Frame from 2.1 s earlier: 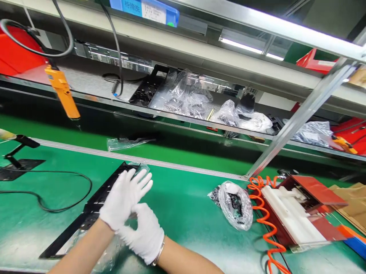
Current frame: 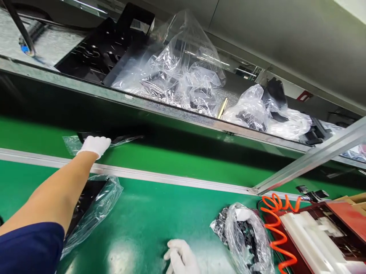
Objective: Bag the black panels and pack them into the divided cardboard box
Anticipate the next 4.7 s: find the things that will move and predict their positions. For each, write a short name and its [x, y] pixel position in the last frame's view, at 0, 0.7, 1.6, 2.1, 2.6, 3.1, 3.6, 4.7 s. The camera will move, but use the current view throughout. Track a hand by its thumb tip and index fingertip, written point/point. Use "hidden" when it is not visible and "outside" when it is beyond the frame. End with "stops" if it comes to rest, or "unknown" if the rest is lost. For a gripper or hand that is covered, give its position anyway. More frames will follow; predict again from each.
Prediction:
black plastic panel: [109, 139] [196, 210] [208, 242] [220, 264] outside outside outside outside
clear plastic bag: [100, 143] [100, 143] hidden hidden outside outside outside [162, 241]
left hand: [103, 144]/[106, 143] [157, 222]/[161, 222] unknown
right hand: [170, 247]/[166, 247] [209, 255]/[203, 217] [202, 247]/[202, 227] [216, 256]/[211, 230] outside outside outside outside

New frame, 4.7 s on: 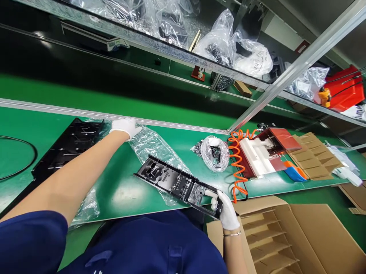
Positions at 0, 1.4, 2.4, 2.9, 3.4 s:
black plastic panel: [177, 185] [189, 179] [186, 178] [184, 177] [180, 175]
clear plastic bag: [157, 156] [159, 144] stops
left hand: [145, 128]/[136, 126] [139, 155]/[144, 143] [147, 145]/[152, 145] [137, 146]/[142, 141] [133, 146]/[141, 141]
right hand: [217, 190]/[209, 192] [252, 188]/[242, 183] [248, 187]/[240, 182] [249, 189]/[241, 184] [246, 187]/[239, 184]

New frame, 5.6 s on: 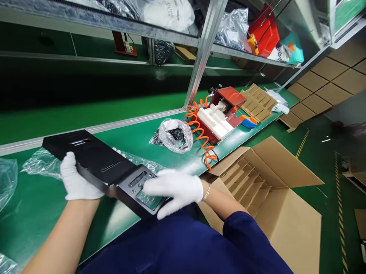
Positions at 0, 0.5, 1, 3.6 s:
black plastic panel: [106, 167] [112, 170] [104, 170] [102, 180]
right hand: [157, 194]/[149, 187] [176, 140]/[174, 140] [180, 138]/[181, 133] [79, 130]/[82, 125]

